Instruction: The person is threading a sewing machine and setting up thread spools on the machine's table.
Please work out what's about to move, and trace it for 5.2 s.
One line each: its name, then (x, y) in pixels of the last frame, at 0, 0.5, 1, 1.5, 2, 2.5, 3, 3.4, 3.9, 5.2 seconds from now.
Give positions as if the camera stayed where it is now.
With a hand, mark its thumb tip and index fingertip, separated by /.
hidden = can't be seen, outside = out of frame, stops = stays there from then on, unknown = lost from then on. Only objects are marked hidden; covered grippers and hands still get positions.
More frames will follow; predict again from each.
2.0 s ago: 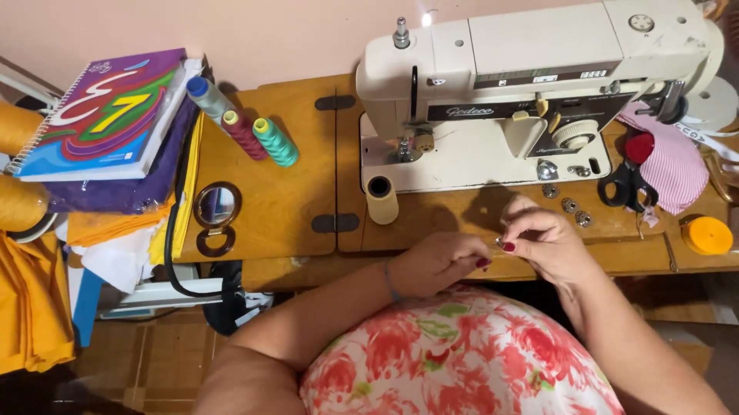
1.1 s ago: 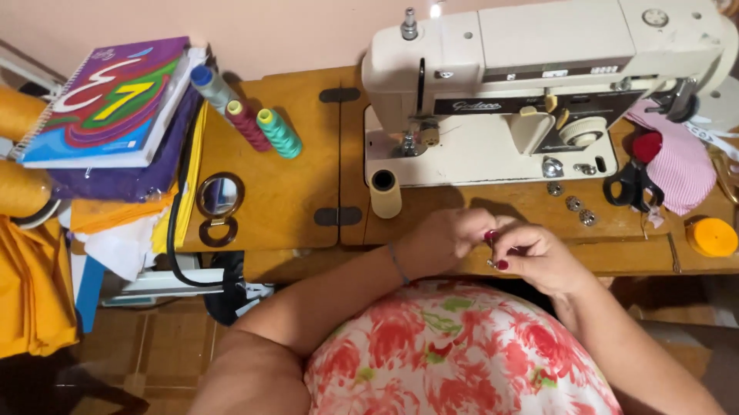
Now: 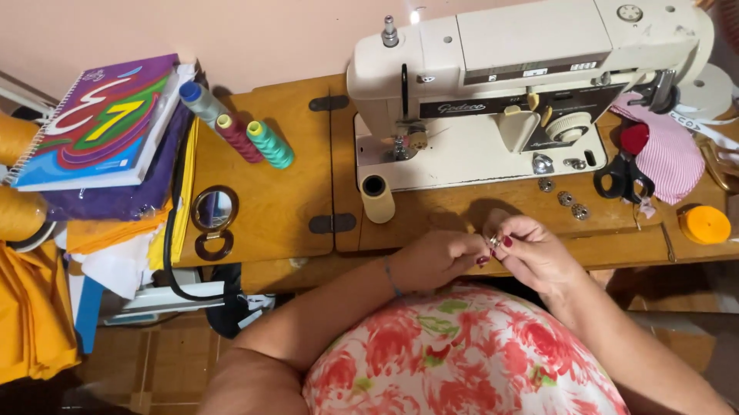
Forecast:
small metal bobbin: (494, 242) (497, 242) (527, 201) (625, 113) (621, 110) (629, 111) (637, 109) (630, 105) stops
left hand: (480, 258)/(484, 257) (488, 245)/(490, 249) (498, 217)/(512, 208) (497, 200)/(506, 192) (499, 201)/(505, 193) (503, 209)/(505, 189) (503, 207)/(505, 186) (501, 204)/(502, 183) (495, 205)/(495, 190) (495, 170)/(494, 172)
right hand: (499, 245)/(498, 241) (501, 240)/(503, 238) (529, 197)/(544, 179) (614, 119)/(634, 119) (601, 117)/(612, 123) (605, 112)/(613, 121) (622, 106)/(621, 113) (666, 107)/(650, 120) (637, 119)/(638, 134) (585, 159)/(594, 154)

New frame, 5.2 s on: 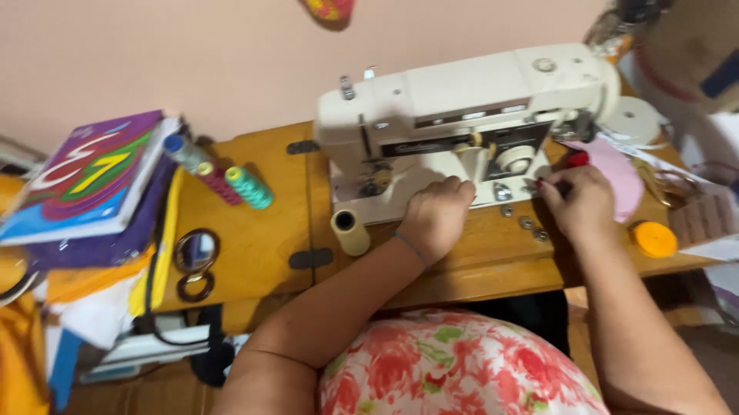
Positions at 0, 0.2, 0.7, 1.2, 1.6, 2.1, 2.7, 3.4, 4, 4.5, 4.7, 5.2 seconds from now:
cream thread cone: (350, 232) (350, 232) (367, 244) (408, 237) (397, 235) (393, 239) stops
left hand: (462, 200)/(461, 202) (437, 198)/(427, 211) (399, 179)/(384, 198) (381, 159)/(377, 175) (410, 143)/(409, 158) (372, 156)/(387, 170) (354, 140)/(362, 152) (357, 147)/(371, 158) (359, 150)/(372, 161) (352, 149)/(364, 162) (353, 142)/(362, 159) (356, 140)/(369, 152)
right hand: (545, 187)/(553, 181) (512, 208)/(515, 210) (353, 248)/(355, 223) (392, 257)/(405, 211) (383, 256)/(390, 211) (368, 261)/(381, 205) (444, 253)/(454, 266) (586, 71)/(562, 85) (597, 103)/(587, 83) (593, 99)/(580, 88) (622, 160)/(607, 173) (470, 273)/(478, 276)

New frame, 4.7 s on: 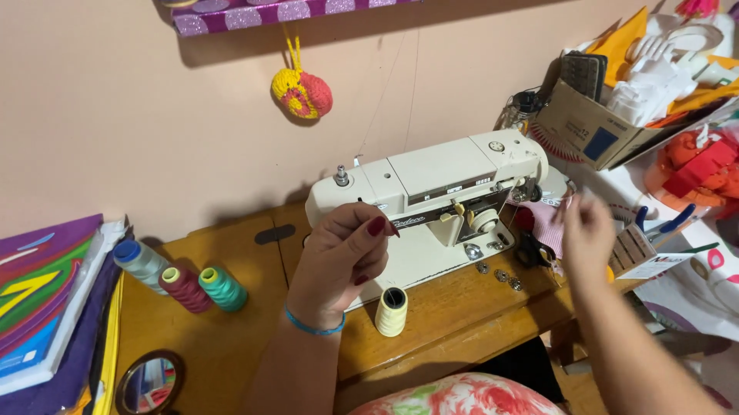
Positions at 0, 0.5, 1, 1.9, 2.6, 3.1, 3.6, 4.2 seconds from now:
left hand: (379, 222)/(387, 236) (381, 219)/(393, 229) (383, 227)/(402, 225) (392, 228)/(406, 224) (398, 233)/(409, 230) (399, 235)/(411, 235) (373, 218)/(384, 230) (384, 218)/(395, 232)
right hand: (562, 206)/(553, 218) (468, 329)/(475, 330) (430, 299)/(427, 293) (397, 271)/(397, 271) (389, 271)/(387, 266) (400, 257)/(399, 244) (444, 315)/(444, 305) (445, 313)/(443, 310)

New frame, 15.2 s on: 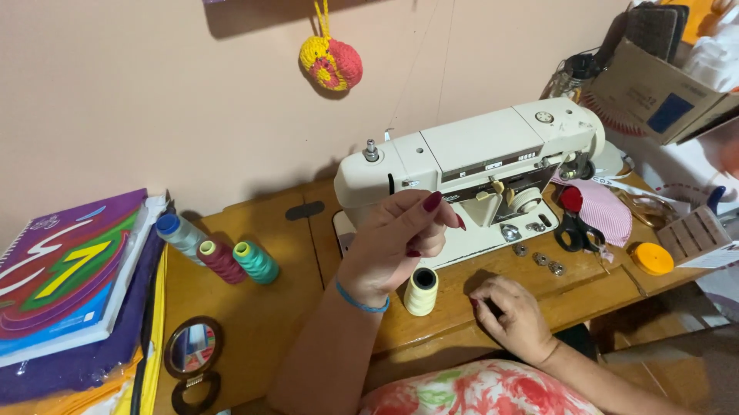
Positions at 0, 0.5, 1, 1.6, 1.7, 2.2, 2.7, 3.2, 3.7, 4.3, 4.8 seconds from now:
right hand: (474, 301)/(474, 297) (475, 300)/(474, 297) (474, 300)/(474, 297) (475, 299)/(474, 296) (475, 299)/(473, 296) (587, 196)/(586, 215) (579, 182)/(576, 211) (580, 174)/(568, 214) stops

